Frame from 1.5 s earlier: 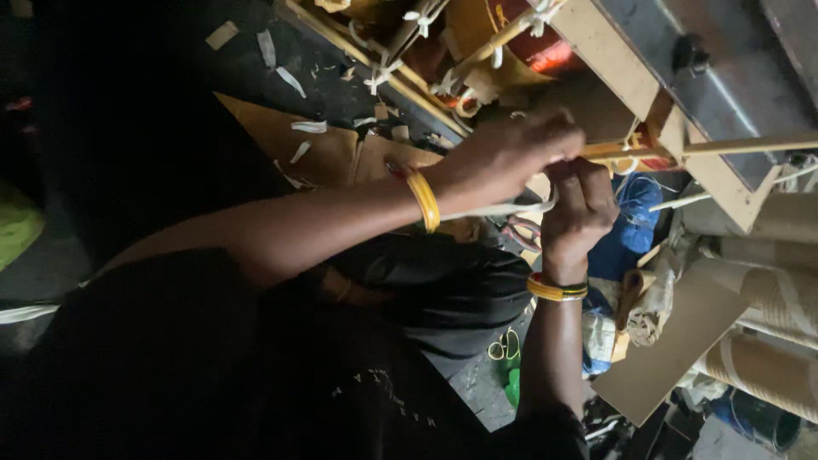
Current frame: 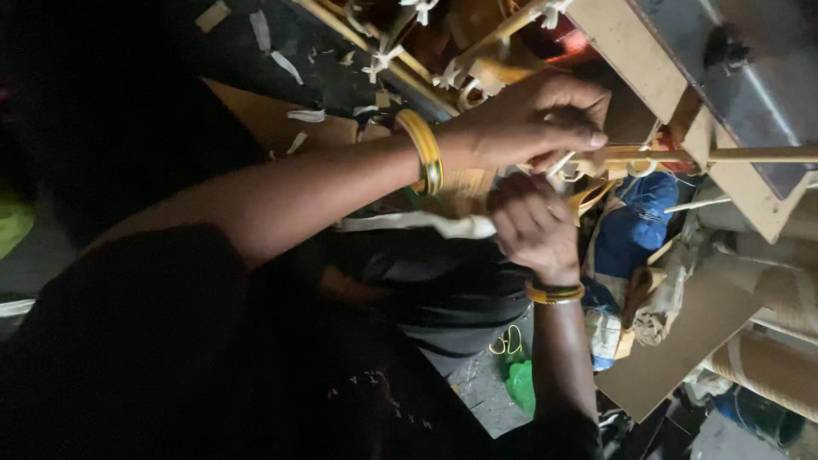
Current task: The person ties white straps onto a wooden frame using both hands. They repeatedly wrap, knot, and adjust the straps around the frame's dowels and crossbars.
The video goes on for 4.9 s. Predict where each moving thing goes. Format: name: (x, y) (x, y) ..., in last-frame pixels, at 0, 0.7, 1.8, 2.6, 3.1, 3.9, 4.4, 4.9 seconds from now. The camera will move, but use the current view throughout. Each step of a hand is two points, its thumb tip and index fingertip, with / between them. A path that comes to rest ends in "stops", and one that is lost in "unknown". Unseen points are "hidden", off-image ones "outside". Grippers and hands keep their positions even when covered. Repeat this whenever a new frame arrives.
long white strap: (463, 227) (435, 218) hidden (507, 196) (510, 156) (525, 236) (538, 212) (559, 175)
green-handled cutters: hidden hidden (500, 230) (571, 175) (474, 222) hidden hidden hidden
left hand: (592, 142)/(588, 144) (591, 178)/(601, 140) (556, 147)/(556, 142) (569, 142)/(556, 162) (517, 158)/(527, 156) (515, 170)/(534, 158) (571, 159)/(577, 133) (523, 187)/(531, 153)
right hand: (508, 208)/(507, 198) (481, 210)/(489, 190) (496, 205)/(500, 191) (543, 181)/(550, 167) (489, 207)/(497, 173) (593, 194)/(596, 195) (577, 171)/(583, 161) (542, 181)/(544, 184)

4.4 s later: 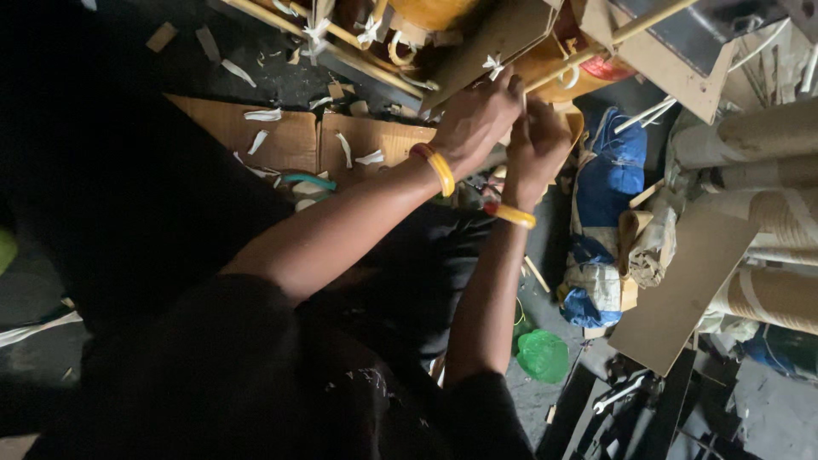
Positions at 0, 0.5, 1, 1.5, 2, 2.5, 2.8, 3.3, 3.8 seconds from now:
long white strap: (496, 158) (511, 123) (516, 123) (506, 119) (509, 127) (499, 123) (503, 118) stops
left hand: (514, 100)/(515, 75) (479, 141)/(480, 108) (487, 107)/(482, 86) (491, 126)/(497, 130) (500, 131)/(503, 135) (495, 121)/(489, 131) (492, 127)/(482, 135) (496, 129)/(492, 127) (492, 131)/(492, 121)
right hand: (520, 107)/(524, 97) (497, 132)/(500, 136) (501, 116)/(513, 108) (516, 135)/(507, 145) (501, 150)/(509, 146) (502, 139)/(494, 133) (504, 125)/(502, 125) (501, 127)/(508, 114) (511, 145)/(506, 128)

